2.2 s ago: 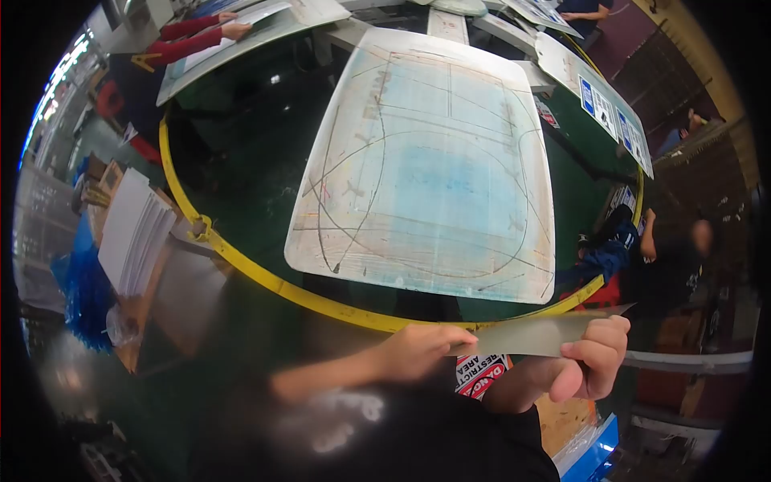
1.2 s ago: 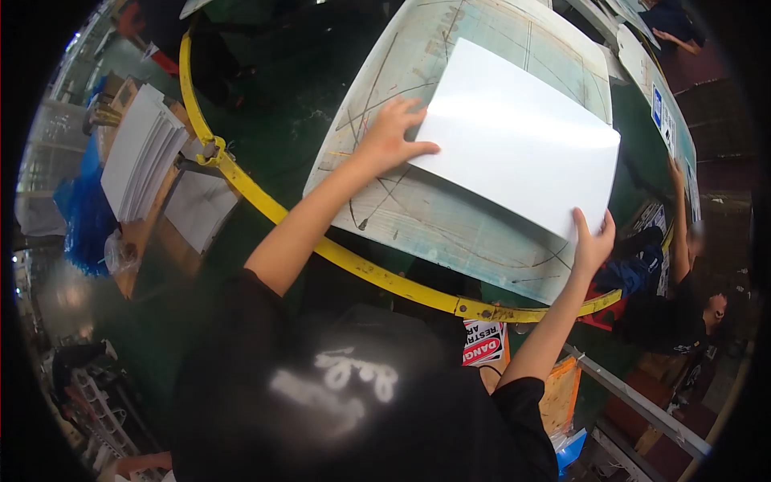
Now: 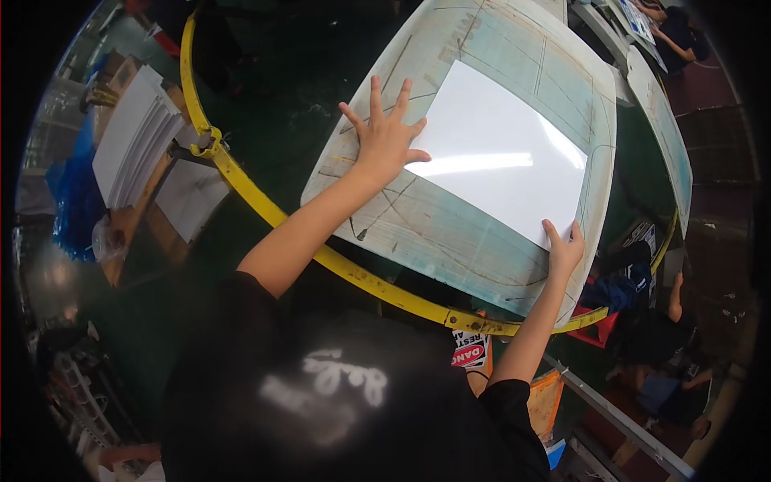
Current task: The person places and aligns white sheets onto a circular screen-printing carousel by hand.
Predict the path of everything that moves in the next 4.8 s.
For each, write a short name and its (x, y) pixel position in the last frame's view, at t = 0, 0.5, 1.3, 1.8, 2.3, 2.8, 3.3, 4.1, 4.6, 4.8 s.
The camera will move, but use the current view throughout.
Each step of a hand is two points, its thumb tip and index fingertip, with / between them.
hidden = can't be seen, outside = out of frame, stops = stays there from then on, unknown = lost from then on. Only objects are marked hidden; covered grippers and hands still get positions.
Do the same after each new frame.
white glossy sheet: hidden hidden (473, 471) (473, 471) (468, 479) (463, 472) outside hidden outside outside
left hand: (426, 160)/(424, 127) (423, 159)/(421, 130) (423, 158)/(427, 126) (463, 336)/(476, 338) (436, 349)/(450, 352) (444, 359)/(456, 362) (466, 398)/(483, 399) (496, 428)/(528, 427) (472, 415)/(498, 420) (476, 436)/(503, 444)
right hand: (545, 221)/(573, 221) (545, 222)/(574, 222) (516, 407)/(527, 403) (465, 426)/(482, 427) (469, 431)/(476, 430) (488, 447)/(479, 446) (597, 473)/(592, 473) outside outside outside

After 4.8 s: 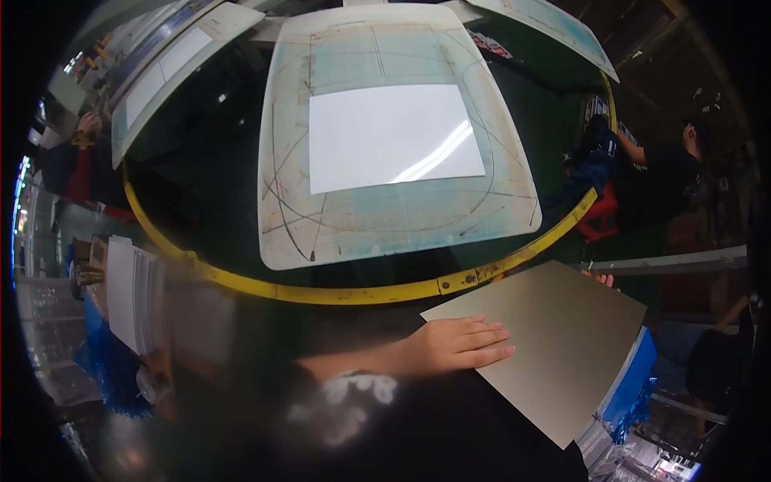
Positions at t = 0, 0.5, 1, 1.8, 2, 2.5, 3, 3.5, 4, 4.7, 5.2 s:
white glossy sheet: (545, 346) (560, 336) (522, 351) (540, 370) (544, 355) (498, 365) (470, 345) (460, 337) (446, 348) (454, 338) (461, 331)
left hand: (479, 353)/(508, 346) (458, 347)/(483, 338) (344, 331)/(345, 296) (345, 337)/(322, 309) (348, 335)/(336, 306) (359, 340)/(368, 319) (379, 336)/(397, 312) (365, 321)/(382, 312) (347, 332)/(380, 307) (348, 328)/(382, 310) (362, 305)/(376, 303)
right hand: (648, 385)/(645, 347) (586, 283)/(564, 278) (590, 273)/(561, 257) (577, 283)/(578, 272) (584, 295)/(581, 277) (592, 288)/(595, 268) (593, 284)/(595, 262) (604, 287)/(583, 259) (604, 289)/(579, 260) (600, 286)/(577, 260) (601, 288)/(585, 253)

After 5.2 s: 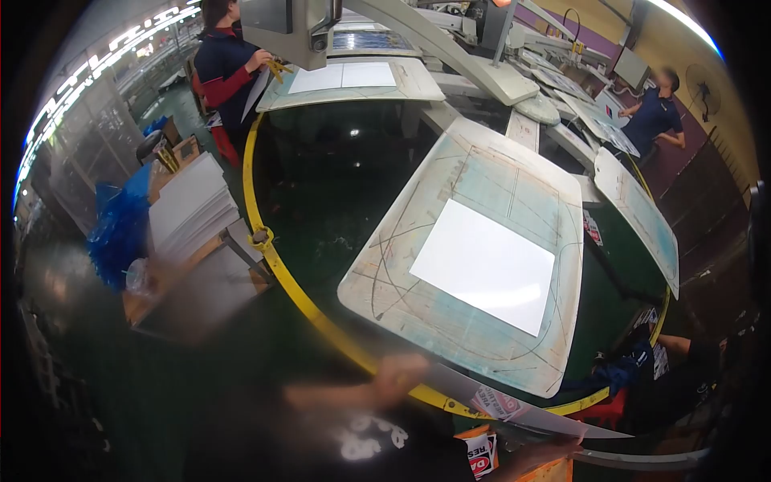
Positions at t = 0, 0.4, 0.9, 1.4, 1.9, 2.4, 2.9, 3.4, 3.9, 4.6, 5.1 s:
white glossy sheet: (512, 410) (514, 404) (516, 396) (517, 396) (517, 387) (520, 385) (510, 376) (499, 388) (479, 408) (484, 408) (496, 363)
left hand: (418, 374)/(424, 379) (429, 371)/(429, 376) (431, 372)/(434, 374) (431, 373)/(436, 371) (428, 369)/(437, 365) (427, 374)/(434, 366) (426, 380)/(416, 339) (428, 369)/(413, 334) (417, 363)/(414, 335) (413, 367)/(411, 340) (424, 348)/(418, 321)
right hand: (582, 450)/(582, 423) (581, 448)/(583, 427) (574, 441)/(579, 423) (574, 437)/(579, 421) (573, 434)/(577, 420) (575, 432)/(578, 419) (578, 435)/(574, 419) (578, 450)/(574, 419) (572, 449)/(564, 425) (574, 455)/(573, 424) (555, 412)/(568, 408)

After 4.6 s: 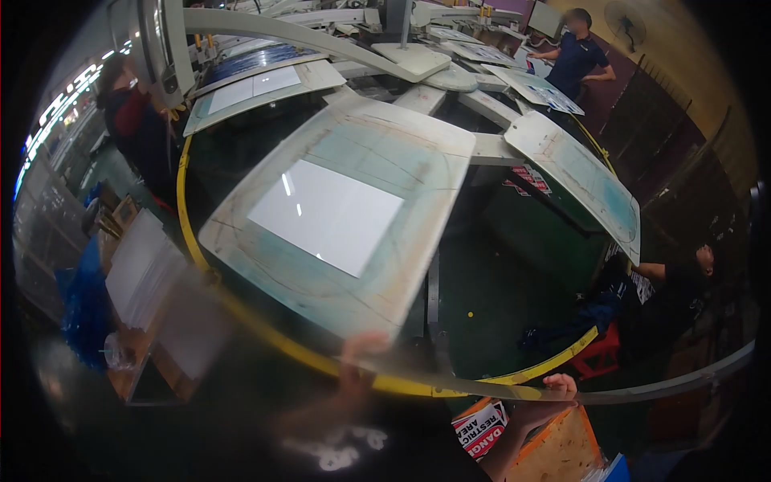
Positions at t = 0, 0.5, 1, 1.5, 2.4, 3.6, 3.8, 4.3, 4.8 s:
white glossy sheet: (464, 383) (466, 334) (450, 291) (441, 241) (428, 241) (440, 250) stops
left hand: (376, 362)/(366, 336) (384, 340)/(371, 316) (379, 299)/(368, 280) (382, 262)/(373, 227) (375, 261)/(366, 227) (375, 279)/(372, 240) (326, 322)/(324, 298) (409, 363)/(419, 356) (422, 387)/(434, 383)
right hand: (576, 403)/(565, 372) (543, 365)/(556, 358) (513, 339)/(534, 322) (497, 269)/(519, 263) (486, 273)/(509, 260) (515, 354)/(532, 336) (519, 438)/(542, 432) (497, 476)/(513, 474) outside

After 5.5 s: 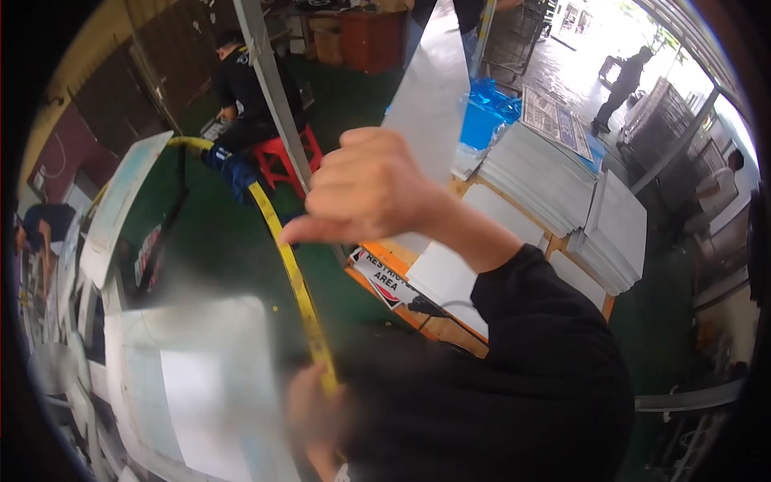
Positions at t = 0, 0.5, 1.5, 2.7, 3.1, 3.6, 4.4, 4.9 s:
white glossy sheet: (431, 102) (254, 240) (214, 402) (202, 416) (203, 412) (202, 410) (208, 406) (208, 406)
left hand: (336, 390)/(320, 366) (304, 351)/(295, 332) (243, 469)/(240, 462) (236, 467)/(223, 474) (236, 468)/(225, 473) (237, 468)/(229, 474) (283, 449)/(259, 446) (292, 429)/(273, 421)
right hand: (295, 238)/(353, 211) (291, 465)/(280, 394) (240, 320)/(237, 304) (202, 366)/(187, 340) (202, 366)/(186, 340) (203, 369)/(193, 358) (395, 273)/(393, 249) (412, 267)/(415, 260)

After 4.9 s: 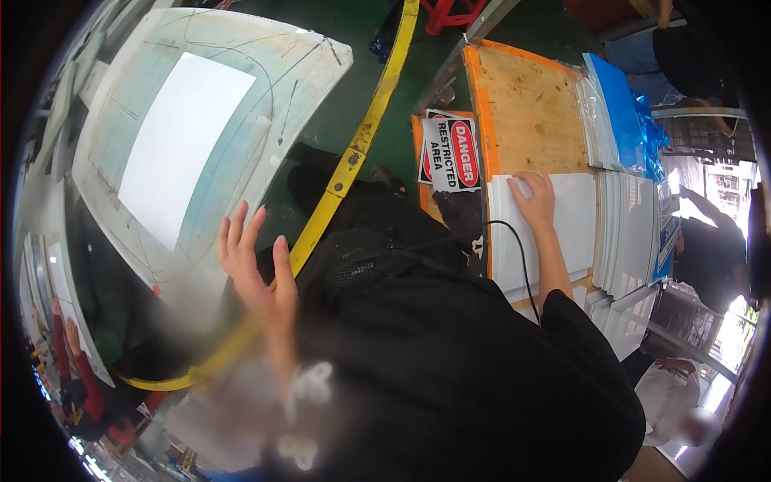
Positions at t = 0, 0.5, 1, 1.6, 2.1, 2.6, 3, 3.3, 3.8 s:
white glossy sheet: (545, 231) (617, 105) (371, 86) (227, 111) (210, 134) (152, 140) (151, 162) (152, 164) (154, 167)
left hand: (276, 239)/(260, 213) (322, 241)/(308, 205) (273, 229)/(241, 204) (244, 257)/(215, 257) (206, 249)/(178, 238) (176, 223)/(145, 218) (170, 232)/(145, 229) stops
right hand: (514, 180)/(519, 176) (544, 54)/(566, 77) (526, 450)/(464, 408) (395, 33)/outside (332, 63)/(345, 25) (224, 84)/(231, 34) (208, 105)/(213, 57) (210, 106)/(216, 59) (214, 106)/(218, 60)

